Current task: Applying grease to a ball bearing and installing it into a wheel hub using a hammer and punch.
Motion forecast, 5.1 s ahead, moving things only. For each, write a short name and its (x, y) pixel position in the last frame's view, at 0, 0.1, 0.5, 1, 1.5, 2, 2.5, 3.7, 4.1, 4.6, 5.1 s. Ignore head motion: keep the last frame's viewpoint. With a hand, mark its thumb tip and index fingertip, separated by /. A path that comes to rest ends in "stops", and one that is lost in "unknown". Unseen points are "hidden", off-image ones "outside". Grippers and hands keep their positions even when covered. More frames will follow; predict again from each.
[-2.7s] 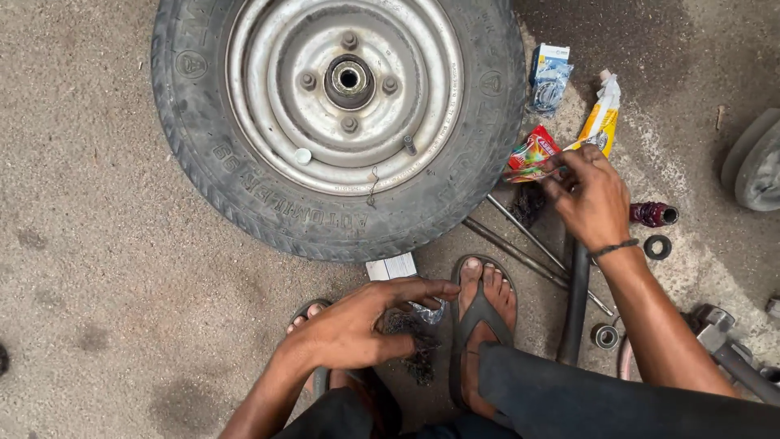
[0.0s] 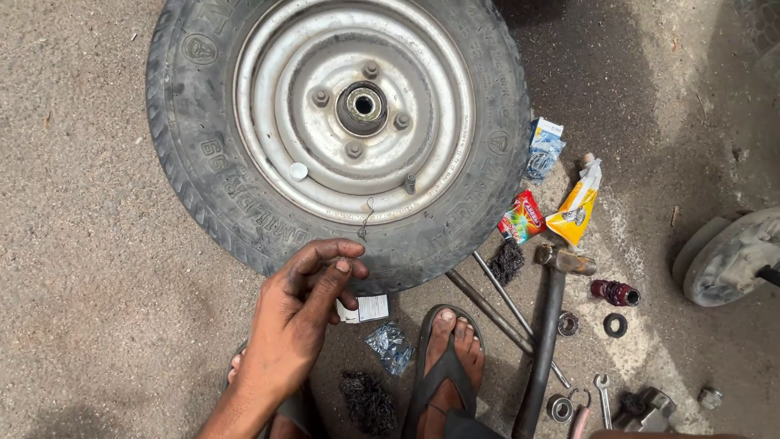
red multicolored plastic seal packet: hidden hidden (456, 277) (433, 293) (409, 266) (402, 279) (416, 285) (421, 284) (411, 300) (420, 341) (426, 337)
left hand: (347, 266)/(360, 252) (341, 268)/(354, 254) (385, 278)/(401, 266) (407, 290)/(410, 284) (400, 297)/(389, 298) (394, 293)/(386, 298) (407, 320)/(391, 315) (398, 281)/(391, 260) (395, 290)/(426, 259) (425, 316)/(426, 297) (427, 308)/(426, 288)

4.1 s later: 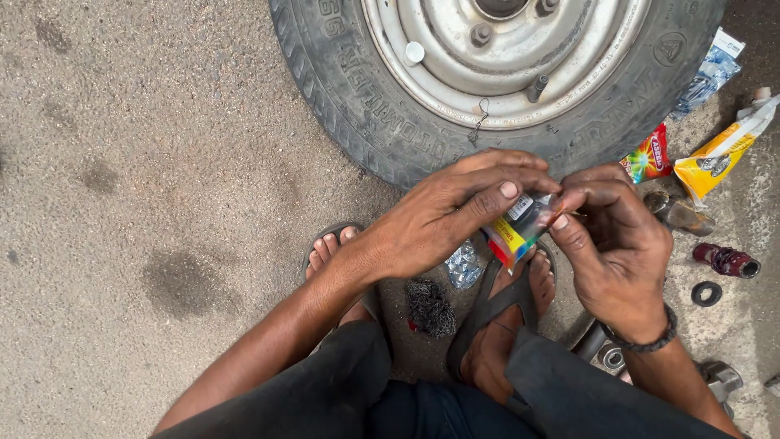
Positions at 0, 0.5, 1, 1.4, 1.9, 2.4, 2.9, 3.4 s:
red multicolored plastic seal packet: (517, 228) (511, 274) (519, 272) (540, 285) (533, 299) (514, 278) (539, 305) (538, 240)
left hand: (518, 209)/(552, 184) (538, 249)/(535, 228) (541, 241)/(539, 218) (546, 259)/(549, 244) (537, 251)/(540, 259) (539, 245)/(535, 229) (556, 266)/(558, 252) (544, 271)/(549, 218)
right hand: (550, 218)/(558, 206) (545, 247)/(549, 232) (552, 262)/(551, 232) (566, 255)/(567, 242) (555, 270)/(557, 253) (542, 268)/(540, 237) (575, 282)/(570, 269) (570, 247)/(578, 241)

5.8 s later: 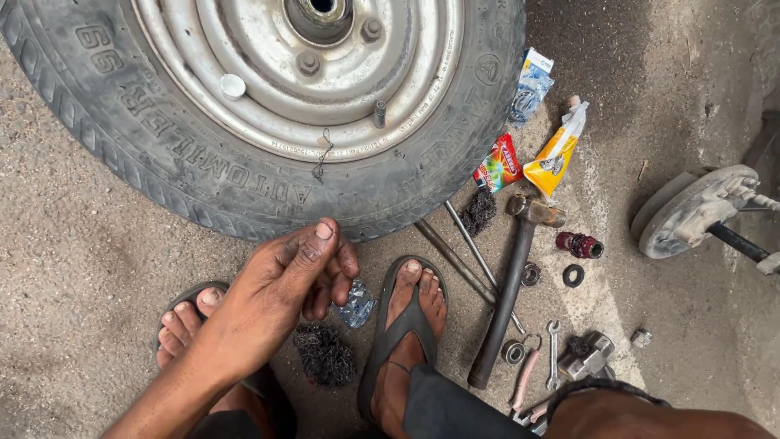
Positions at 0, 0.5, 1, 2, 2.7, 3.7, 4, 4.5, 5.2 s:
red multicolored plastic seal packet: hidden hidden hidden (310, 358) (334, 296) (332, 225) (340, 213) (368, 199) (343, 216)
thin steel rod punch: (484, 266) (484, 266) (484, 266) (484, 266) (484, 266) (476, 195) (491, 200) (379, 209) (437, 188)
left hand: (322, 226)/(347, 276) (340, 242)/(358, 289) (403, 307)/(424, 289) (345, 234)/(347, 264) (351, 310)/(340, 261) (331, 217)/(338, 197) (334, 194)/(337, 183) (350, 213)/(361, 177) (330, 200)/(337, 174)

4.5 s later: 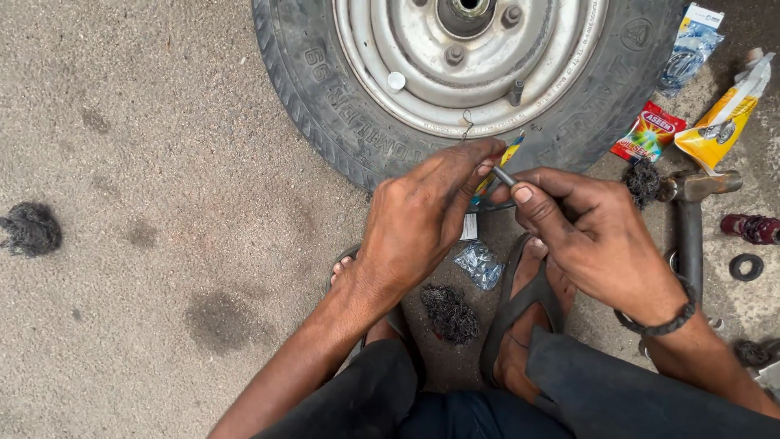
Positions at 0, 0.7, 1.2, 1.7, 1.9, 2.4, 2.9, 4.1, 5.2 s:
red multicolored plastic seal packet: (497, 168) (464, 185) (481, 182) (475, 185) (478, 193) (487, 186) (434, 215) stops
black rubber seal ring: hidden hidden hidden hidden (470, 202) (487, 192) outside outside outside
hammer with dark handle: (690, 238) (690, 238) (690, 238) (690, 238) (690, 238) (690, 238) (690, 238) (690, 238) outside
thin steel rod punch: (507, 179) (573, 167) (651, 277) hidden hidden hidden (618, 240) stops
left hand: (478, 179)/(494, 144) (461, 163)/(470, 140) (482, 184)/(481, 146) (458, 161)/(458, 156) (467, 177)/(460, 154) (456, 195)/(468, 149) (451, 51)/outside (493, 1)/outside (544, 12)/outside
right hand: (515, 198)/(502, 191) (578, 184)/(567, 184) (487, 200)/(498, 179) (472, 235)/(473, 204) (472, 232)/(479, 209) (495, 208)/(510, 190) outside (531, 46)/outside (770, 226)/(713, 244)

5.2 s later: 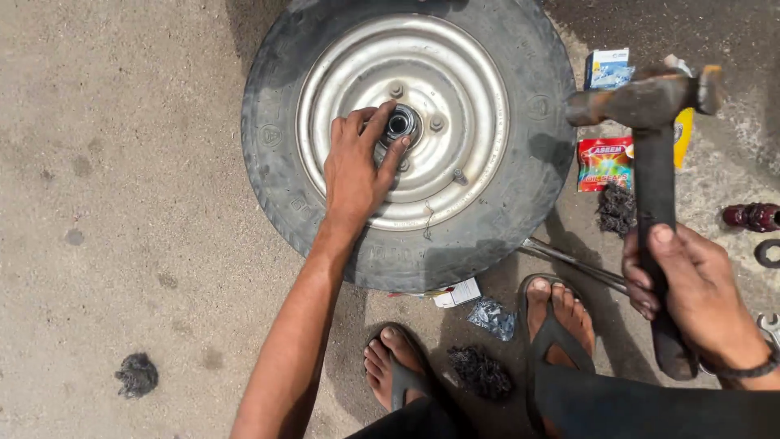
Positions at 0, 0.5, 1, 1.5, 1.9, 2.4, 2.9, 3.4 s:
black rubber seal ring: (400, 123) (383, 121) (386, 127) (384, 131) (381, 135) (378, 139) (379, 129) (368, 133)
hammer with dark handle: (656, 183) (469, 138) (451, 138) (435, 158) (479, 198) (481, 257) (478, 264) (467, 267)
left hand: (403, 141)/(385, 102) (397, 138)/(377, 99) (397, 141)/(377, 105) (374, 137)/(374, 110) (394, 159)/(400, 133) (365, 148)/(362, 119) (366, 137)/(364, 108) (355, 142)/(354, 112)
right hand: (646, 228)/(621, 253) (500, 168)/(495, 205) (493, 165)/(499, 199) (477, 190)/(491, 203) (481, 249)/(492, 253) (507, 292)/(521, 278) (509, 286)/(527, 268) (497, 287)/(517, 275)

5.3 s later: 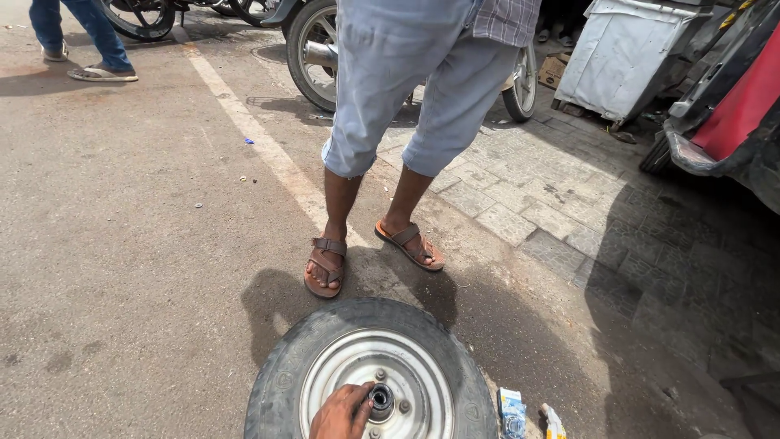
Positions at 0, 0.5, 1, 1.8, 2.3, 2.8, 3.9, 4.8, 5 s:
black rubber seal ring: (380, 398) (378, 399) (389, 380) (394, 365) (397, 374) (391, 372) (395, 378) (393, 373) (392, 371)
hammer with dark handle: hidden hidden hidden (463, 413) (429, 380) (449, 406) (433, 383) (433, 382) (437, 399)
left hand: (368, 404)/(371, 382) (369, 403)/(371, 382) (377, 385)/(378, 366) (389, 372)/(383, 349) (389, 386)/(375, 340) (397, 385)/(383, 357) (395, 383)/(383, 358) (366, 383)/(384, 356) (374, 386)/(384, 356)

